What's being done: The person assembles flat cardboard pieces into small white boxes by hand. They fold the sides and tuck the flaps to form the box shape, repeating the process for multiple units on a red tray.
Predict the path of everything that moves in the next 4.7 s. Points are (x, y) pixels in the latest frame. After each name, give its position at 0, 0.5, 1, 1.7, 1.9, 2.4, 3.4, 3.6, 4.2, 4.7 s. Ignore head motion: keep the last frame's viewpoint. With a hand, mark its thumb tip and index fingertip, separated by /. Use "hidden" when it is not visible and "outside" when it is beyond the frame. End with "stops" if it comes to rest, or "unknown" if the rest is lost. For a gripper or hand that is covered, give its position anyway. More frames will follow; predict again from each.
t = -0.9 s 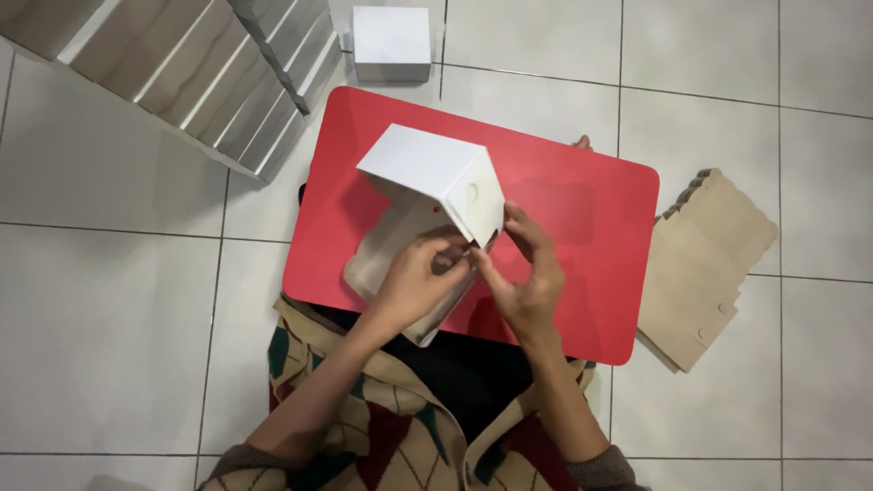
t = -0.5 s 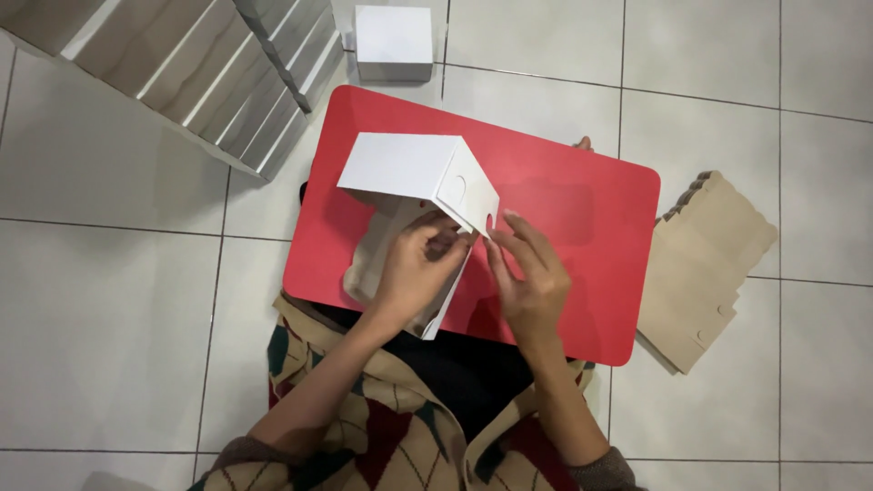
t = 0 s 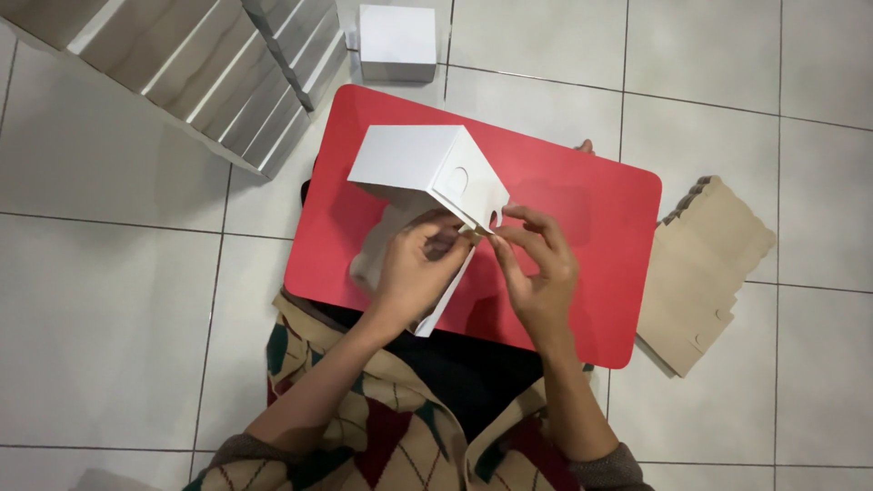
white cardboard box: (431, 202) (439, 206) (444, 207) (489, 231) (492, 225) (480, 227) (476, 231) (475, 230) (467, 227) (476, 223)
left hand: (475, 243)/(469, 224) (475, 253)/(467, 247) (494, 257)/(472, 247) (430, 255)/(430, 252) (419, 252)/(388, 272) (415, 238)/(433, 225) (418, 287)/(449, 236) (416, 288)/(472, 232) (463, 254)/(468, 226) (494, 281)/(485, 198)
right hand: (492, 234)/(495, 233) (483, 241)/(486, 239) (485, 265)/(485, 256) (551, 209)/(587, 162) (557, 204)/(558, 202) (544, 228)/(546, 219) (517, 273)/(532, 248) (520, 271)/(533, 246) (527, 248)/(539, 214) (523, 275)/(527, 253)

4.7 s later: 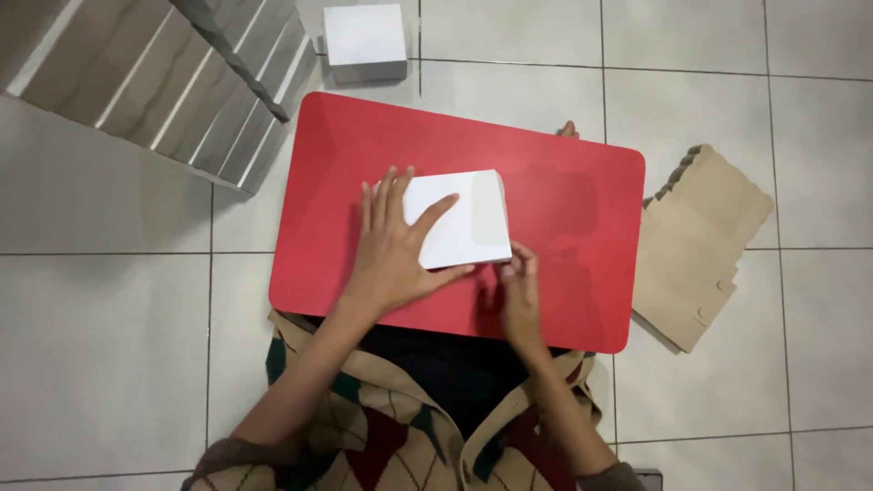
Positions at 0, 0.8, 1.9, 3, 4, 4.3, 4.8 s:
white cardboard box: (453, 220) (451, 214) (421, 194) outside (331, 10) outside outside
left hand: (473, 277)/(456, 195) (469, 275)/(457, 202) (434, 266)/(378, 176) (324, 28)/(323, 38) (303, 47)/(292, 60) (306, 74)/(287, 68) (436, 81)/(442, 54)
right hand: (508, 267)/(511, 244) (495, 265)/(492, 248) (495, 223)/(497, 203) (389, 7)/outside outside (431, 15)/outside (486, 79)/(501, 48)

